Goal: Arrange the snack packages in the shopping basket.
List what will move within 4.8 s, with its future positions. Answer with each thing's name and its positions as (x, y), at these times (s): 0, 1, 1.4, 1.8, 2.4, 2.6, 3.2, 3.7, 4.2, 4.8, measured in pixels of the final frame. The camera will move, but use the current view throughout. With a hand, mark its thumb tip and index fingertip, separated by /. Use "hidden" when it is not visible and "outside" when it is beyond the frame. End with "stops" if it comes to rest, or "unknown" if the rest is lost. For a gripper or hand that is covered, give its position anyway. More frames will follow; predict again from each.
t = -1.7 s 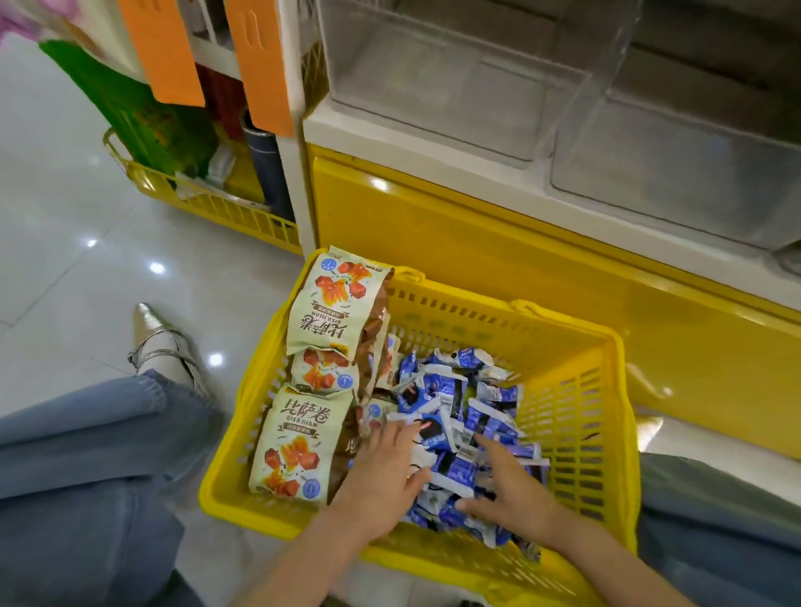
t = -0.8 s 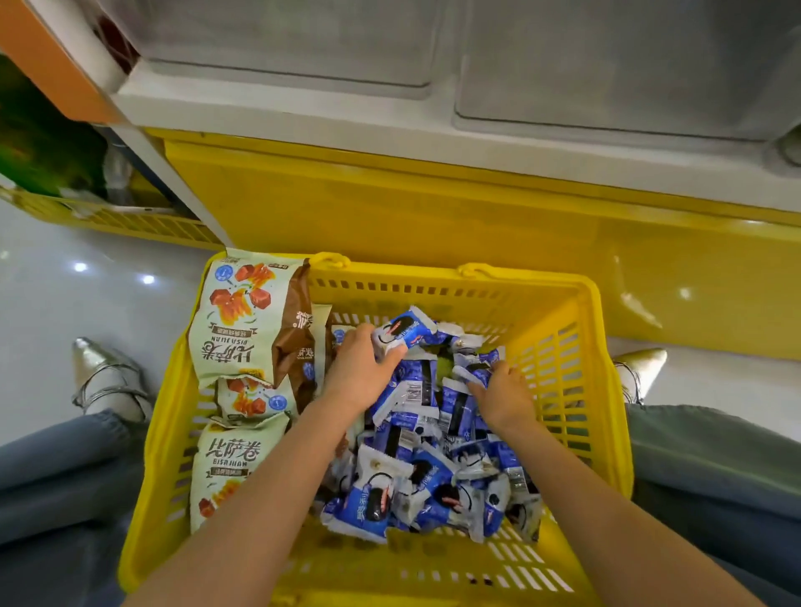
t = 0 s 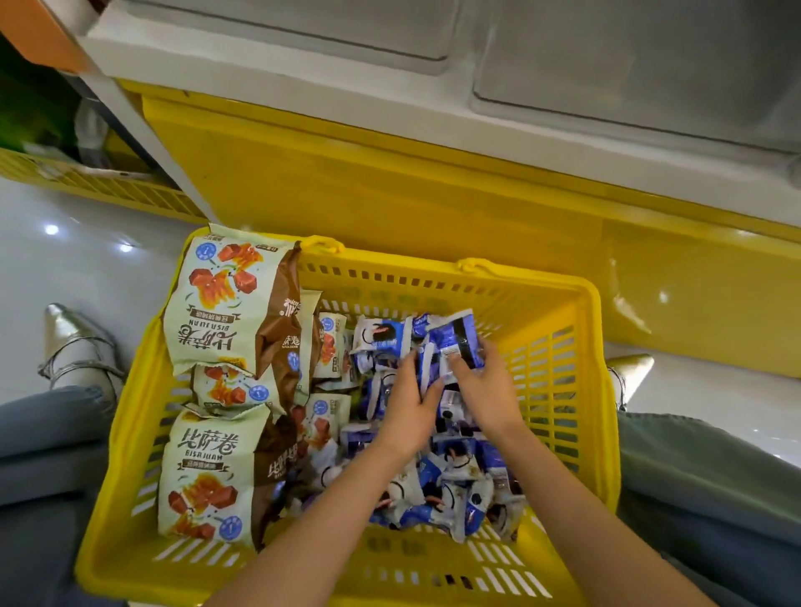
blue and white cookie packet: (452, 344) (472, 365) (472, 365) (466, 350) (458, 361) (458, 361) (455, 366) (455, 356) (449, 364) (449, 364)
blue and white cookie packet: hidden (397, 455) (406, 469) (357, 364) (333, 345) (334, 345) (378, 347) (412, 363) (402, 371) (402, 371)
blue and white cookie packet: hidden hidden hidden hidden hidden hidden hidden hidden (413, 482) (381, 456)
left hand: (444, 374)/(424, 339) (392, 430)/(386, 402) (407, 487)/(401, 439) (363, 372)/(349, 351) (341, 340)/(334, 316) (341, 339)/(336, 317) (384, 350)/(372, 341) (400, 348)/(404, 332) (424, 495)/(412, 463) (389, 452)/(367, 435)
right hand: (450, 348)/(463, 334) (374, 412)/(403, 377) (411, 417)/(434, 387) (476, 344)/(490, 312) (353, 391)/(405, 364) (373, 395)/(402, 376) (448, 373)/(454, 352) (468, 352)/(468, 337) (412, 534)/(426, 438) (454, 447)/(452, 424)

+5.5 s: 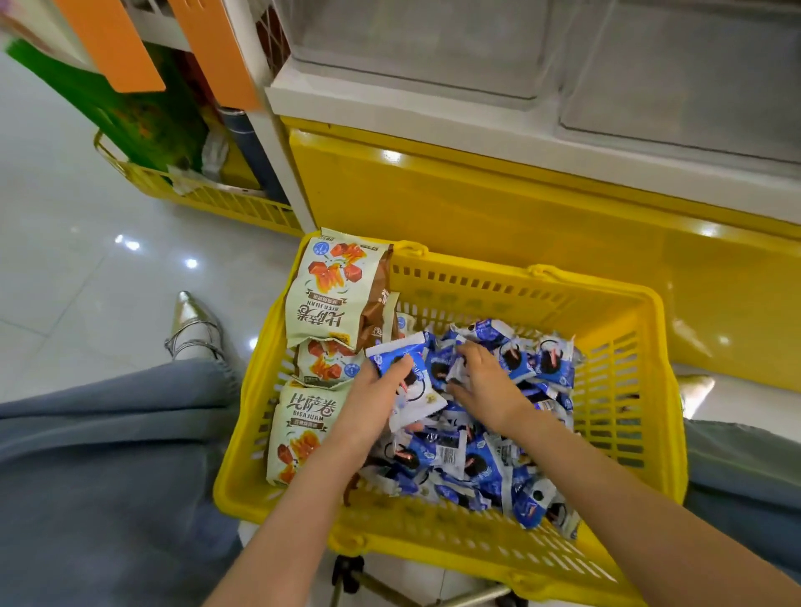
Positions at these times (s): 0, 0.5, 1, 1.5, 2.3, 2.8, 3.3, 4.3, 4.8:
blue and white cookie packet: (407, 379) (396, 364) (421, 363) (441, 333) (433, 343) (433, 343) hidden hidden hidden
blue and white cookie packet: hidden (387, 454) (477, 406) (503, 343) (498, 343) (498, 343) hidden hidden hidden
blue and white cookie packet: hidden (471, 374) (471, 374) (471, 374) (471, 374) (457, 402) (426, 349) (406, 376) (394, 378)
blue and white cookie packet: hidden hidden hidden hidden hidden hidden hidden (470, 453) (421, 406)
left hand: (407, 352)/(405, 344) (405, 365)/(397, 341) (430, 357)/(417, 347) (443, 337)/(435, 308) (446, 480)/(444, 426) (464, 416)/(448, 383) (437, 375)/(423, 332) (411, 387)/(407, 368) (424, 401)/(413, 379)
right hand: (448, 379)/(454, 344) (364, 491)/(396, 412) (476, 406)/(488, 394) (526, 345)/(550, 333) (470, 490)/(477, 435) (488, 464)/(496, 438) (459, 340)/(473, 330) (471, 435)/(480, 412) (449, 393)/(446, 387)

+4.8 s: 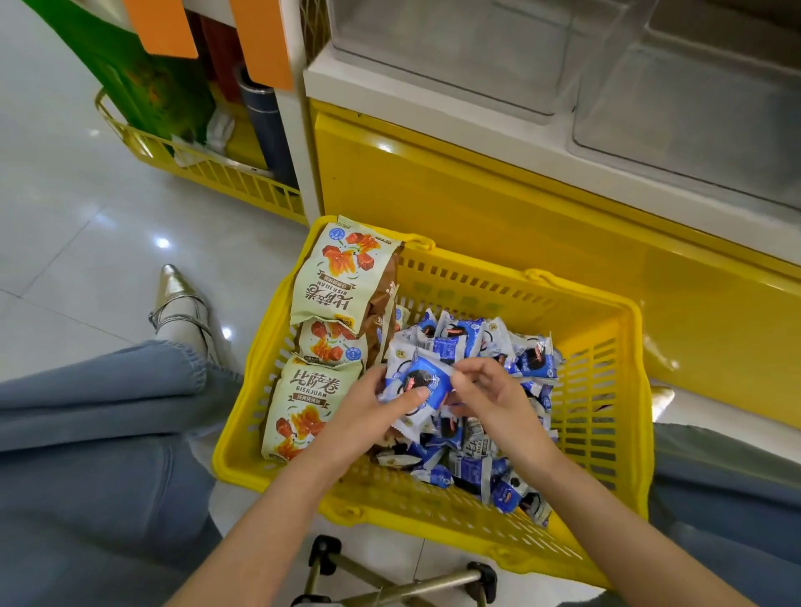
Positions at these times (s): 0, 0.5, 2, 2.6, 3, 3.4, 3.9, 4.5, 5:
blue and white cookie packet: (400, 360) (371, 337) hidden hidden hidden hidden hidden hidden hidden
blue and white cookie packet: (422, 389) (398, 366) (430, 323) stops
blue and white cookie packet: hidden hidden (479, 466) (480, 439) (474, 431) (451, 393) (439, 368) (429, 375) (415, 386)
blue and white cookie packet: hidden hidden hidden hidden hidden (483, 458) (483, 454) (511, 330) (511, 332)
left hand: (427, 384)/(414, 364) (397, 359)/(386, 340) (483, 473)/(487, 442) (483, 431)/(475, 424) (494, 371)/(472, 379) (477, 418)/(458, 382) (463, 383)/(443, 359) (441, 355)/(428, 348) (429, 371)/(419, 359)
right hand: (450, 378)/(447, 373) (403, 458)/(402, 443) (516, 442)/(520, 409) (529, 420)/(540, 416) (478, 386)/(488, 390) (495, 408)/(488, 414) (479, 451)/(488, 441) (535, 344)/(546, 323) (467, 426)/(476, 387)

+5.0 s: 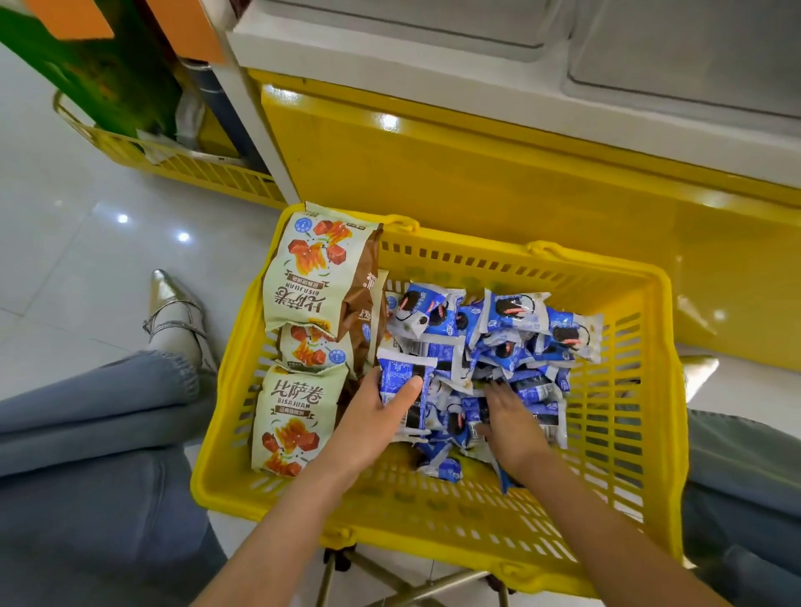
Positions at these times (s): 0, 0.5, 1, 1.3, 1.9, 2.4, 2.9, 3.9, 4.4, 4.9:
cream and brown pizza roll bag: hidden hidden (487, 435) (480, 433) (491, 448) (550, 388) (449, 411) (284, 432) (277, 425) (277, 425)
blue and white cookie packet: (405, 388) (418, 389) (403, 382) (387, 376) (401, 381) (455, 429) hidden hidden hidden hidden
blue and white cookie packet: (516, 312) (516, 312) (516, 312) (516, 312) (516, 312) (516, 312) (516, 312) (516, 312) (510, 315) (508, 328)
blue and white cookie packet: (472, 413) (490, 429) (447, 384) (429, 373) (442, 374) (494, 438) hidden hidden hidden hidden
left hand: (419, 371)/(408, 357) (436, 384)/(418, 366) (455, 400)/(426, 364) (437, 390)/(406, 352) (444, 390)/(409, 362) (473, 425)/(447, 410) (434, 406)/(404, 377) (206, 369)/(210, 343) (450, 309)/(429, 280) (440, 317)/(421, 286)
right hand: (476, 416)/(485, 373) (480, 421)/(481, 385) (473, 346)/(465, 342) (476, 410)/(472, 393) (508, 415)/(508, 420) (582, 365)/(588, 370) (496, 388)/(509, 383) (394, 409)/(400, 372) (517, 322)/(539, 299) (513, 323)/(525, 307)

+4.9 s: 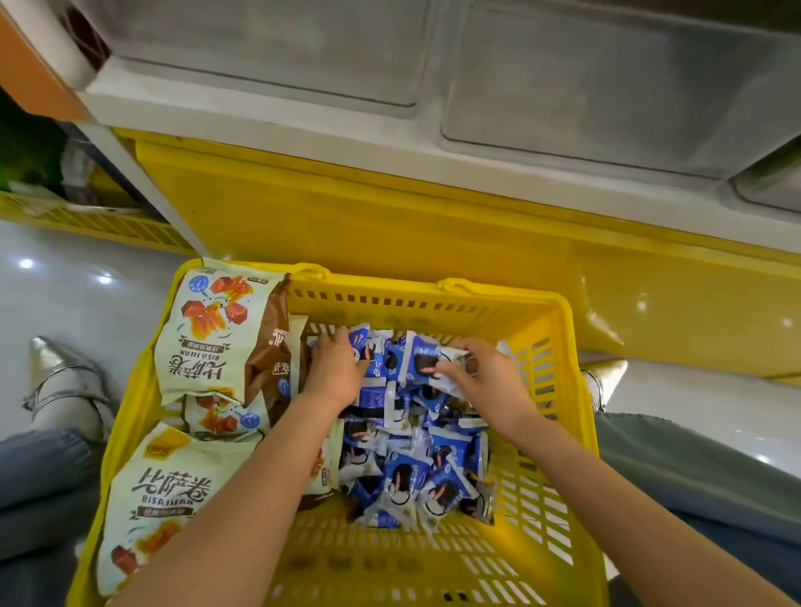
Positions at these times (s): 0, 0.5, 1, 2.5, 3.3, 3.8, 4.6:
blue and white cookie packet: hidden (341, 417) (354, 448) hidden hidden hidden hidden
blue and white cookie packet: hidden hidden hidden (380, 368) (390, 360) (401, 395) (403, 374)
left hand: (366, 357)/(346, 327) (343, 412)/(345, 396) (359, 458)/(362, 458) (387, 383)/(355, 362) (389, 369)/(361, 365) (409, 385)/(390, 373) (369, 386)/(358, 365)
right hand: (434, 359)/(447, 340) (415, 429)/(418, 396) (378, 396)/(390, 392) (429, 368)/(445, 377) (415, 412)/(440, 381) (477, 385)/(468, 371) (436, 405)/(443, 387)

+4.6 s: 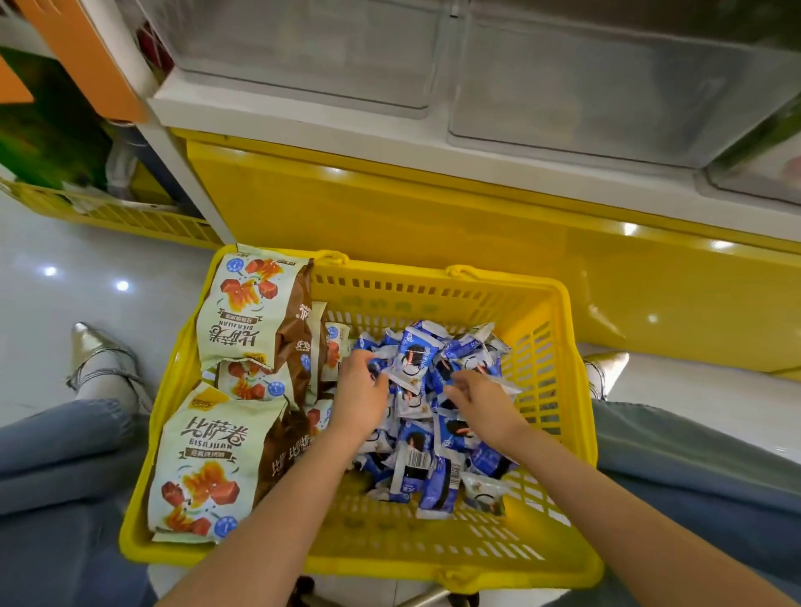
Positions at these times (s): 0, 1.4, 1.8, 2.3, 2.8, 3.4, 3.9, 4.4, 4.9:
blue and white cookie packet: hidden hidden hidden hidden (391, 360) (400, 333) (437, 391) hidden hidden
left hand: (381, 367)/(371, 348) (432, 425)/(420, 403) (422, 395)/(424, 388) (385, 352)/(367, 337) (389, 357)/(385, 356) (379, 326)/(378, 331) (410, 388)/(410, 397) (455, 431)/(456, 414) (160, 344)/(142, 315)
right hand: (443, 384)/(449, 370) (480, 417)/(484, 388) (428, 417)/(433, 410) (461, 369)/(442, 332) (390, 395)/(404, 366) (410, 388)/(432, 344) (494, 398)/(506, 355) (457, 373)/(449, 352) (375, 385)/(378, 350)

